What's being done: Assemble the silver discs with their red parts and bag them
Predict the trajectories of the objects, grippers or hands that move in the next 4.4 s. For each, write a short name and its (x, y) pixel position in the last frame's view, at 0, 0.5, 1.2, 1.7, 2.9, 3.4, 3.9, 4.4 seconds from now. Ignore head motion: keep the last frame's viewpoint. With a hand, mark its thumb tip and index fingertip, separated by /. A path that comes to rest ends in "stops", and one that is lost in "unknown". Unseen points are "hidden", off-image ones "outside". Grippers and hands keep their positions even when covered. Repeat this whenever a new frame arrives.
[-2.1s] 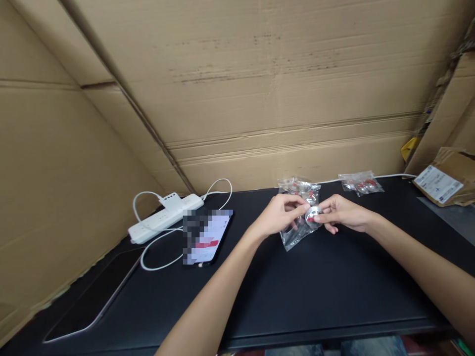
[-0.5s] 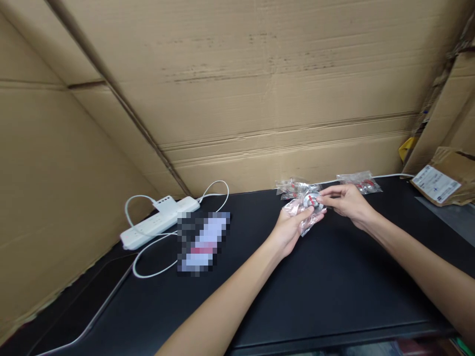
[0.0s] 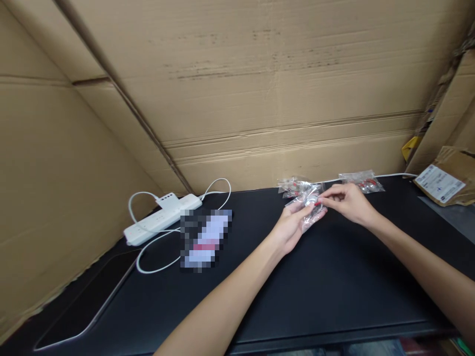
clear plastic bag: (307, 211) (304, 199) (313, 205) (316, 214) (316, 215) (314, 221) (313, 209) (312, 195)
silver disc with red stem: (312, 205) (308, 197) (313, 208) (314, 221) (314, 217) (312, 226) (311, 213) (314, 204)
left hand: (316, 204)/(319, 197) (307, 196)/(307, 188) (309, 198)/(310, 195) (307, 199)/(308, 198) (313, 204)/(311, 199) (311, 205)/(310, 209) (302, 195)/(304, 198) (297, 187)/(299, 186)
right hand: (318, 201)/(317, 202) (317, 196)/(317, 184) (318, 199)/(320, 198) (321, 197)/(318, 192) (314, 205)/(315, 207) (315, 206)/(312, 207) (318, 204)/(312, 199) (317, 200)/(317, 204)

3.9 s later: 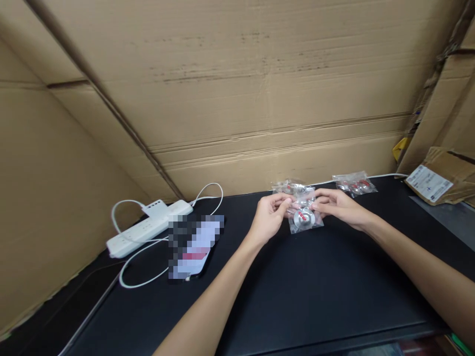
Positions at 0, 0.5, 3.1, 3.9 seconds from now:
clear plastic bag: (305, 215) (303, 201) (364, 191) (364, 191)
silver disc with red stem: (304, 218) (307, 208) hidden (365, 197)
left hand: (295, 199)/(298, 202) (290, 191)/(293, 189) (297, 208)/(301, 211) (300, 205)/(294, 198)
right hand: (312, 208)/(306, 203) (311, 204)/(312, 207) (316, 201)/(304, 197) (313, 188)/(316, 190)

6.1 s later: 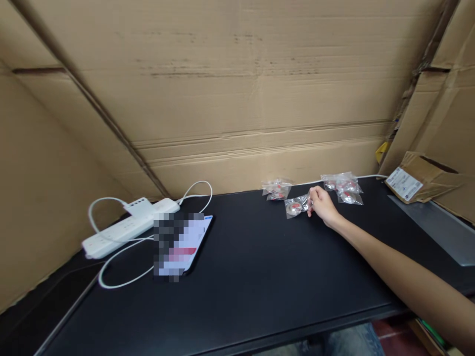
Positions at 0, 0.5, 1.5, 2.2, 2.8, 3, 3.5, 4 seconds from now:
clear plastic bag: (298, 206) (298, 204) (282, 194) (283, 197) (283, 199) (280, 205) (247, 193) (247, 204)
silver disc: (295, 208) (294, 207) (277, 197) (282, 197) (284, 201) (284, 206) (299, 198) (297, 201)
small red part: (296, 206) (295, 205) (283, 197) (286, 200) (292, 206) (293, 209) (306, 199) (304, 201)
right hand: (309, 187)/(311, 197) (307, 186)/(309, 195) (302, 191)/(305, 186) (296, 198)/(291, 195) (292, 204)/(291, 204) (292, 205)/(290, 205) (305, 197)/(304, 195) (303, 198)/(302, 196)

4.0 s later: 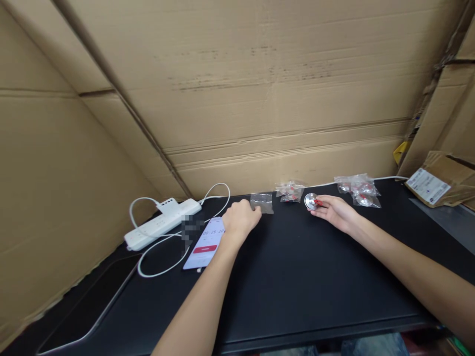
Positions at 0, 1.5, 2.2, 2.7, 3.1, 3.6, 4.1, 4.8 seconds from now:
silver disc: (310, 202) (291, 208) (296, 215) (291, 216) (293, 222) stops
small red part: (317, 202) (291, 210) (296, 214) (313, 205) (319, 209) (320, 207) (309, 214) (312, 210)
small red part: hidden hidden (297, 215) (315, 206) (313, 208) (321, 207) hidden hidden
left hand: (258, 206)/(250, 212) (292, 209)/(294, 209) (295, 217)/(298, 217) (290, 218)/(290, 216) (289, 219)/(291, 219) (289, 212)/(290, 219) (314, 227)/(310, 209) (310, 219)/(310, 211)
right hand: (316, 199)/(314, 197) (309, 207)/(306, 205) (305, 214)/(302, 217) (316, 201)/(310, 205) (323, 198)/(317, 201) (318, 209)/(317, 214) (308, 206)/(309, 214) (304, 212)/(309, 215)

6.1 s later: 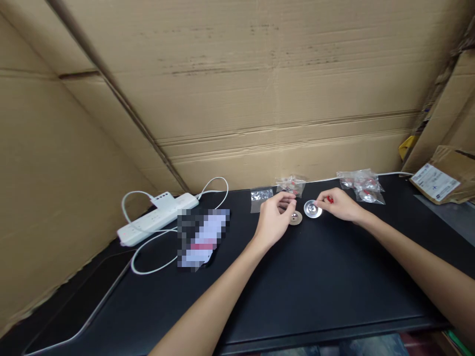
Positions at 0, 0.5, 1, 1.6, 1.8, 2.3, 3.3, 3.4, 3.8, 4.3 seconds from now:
silver disc: (295, 218) (296, 217) (296, 217) (295, 217) (294, 216) (295, 207) (303, 205) stops
small red part: (330, 200) (331, 198) (326, 202) (326, 198) (324, 192) (305, 200) (310, 206) (311, 207) (307, 204) (306, 204)
left hand: (299, 202)/(299, 199) (292, 209)/(294, 209) (295, 212)/(294, 210) (298, 219)/(299, 214) (296, 214)/(299, 214) (296, 203)/(303, 201) (305, 207)/(309, 191) (306, 208)/(308, 191) (310, 208)/(304, 204) (307, 204)/(304, 203)
right hand: (313, 204)/(318, 210) (322, 200)/(323, 203) (334, 201)/(327, 201) (329, 196)/(328, 200) (325, 192)/(321, 192) (306, 204)/(305, 199) (310, 207)/(305, 209) (309, 208)/(305, 210) (304, 205)/(304, 206) (304, 203)/(305, 203)

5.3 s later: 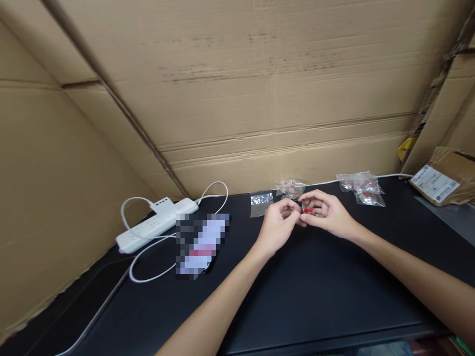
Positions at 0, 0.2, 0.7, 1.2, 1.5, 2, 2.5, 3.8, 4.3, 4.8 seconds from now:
silver disc: (302, 210) (296, 209) (301, 208) (292, 220) (292, 224) (292, 223) hidden (296, 223) hidden hidden
silver disc: (315, 216) (315, 216) (315, 216) (315, 216) (315, 216) (315, 216) (306, 221) (297, 207) (299, 206) (301, 208)
small red part: (308, 211) (301, 207) (304, 211) (289, 221) (288, 224) (289, 224) hidden hidden hidden hidden
small red part: (326, 206) (326, 206) (326, 206) (326, 206) (325, 205) (318, 209) (308, 217) (301, 206) (308, 208) (310, 208)
left hand: (303, 211)/(301, 213) (299, 205)/(297, 209) (302, 207)/(303, 210) (285, 216)/(288, 220) (285, 220)/(288, 224) (282, 217)/(286, 220) (300, 217)/(298, 222) (302, 210)/(302, 205) (305, 212)/(308, 205) (308, 216)/(310, 203)
right hand: (302, 219)/(300, 202) (305, 213)/(303, 198) (303, 221)/(297, 199) (327, 199)/(324, 196) (326, 205)/(327, 205) (320, 207)/(320, 209) (313, 215)/(312, 218) (307, 207)/(301, 208) stops

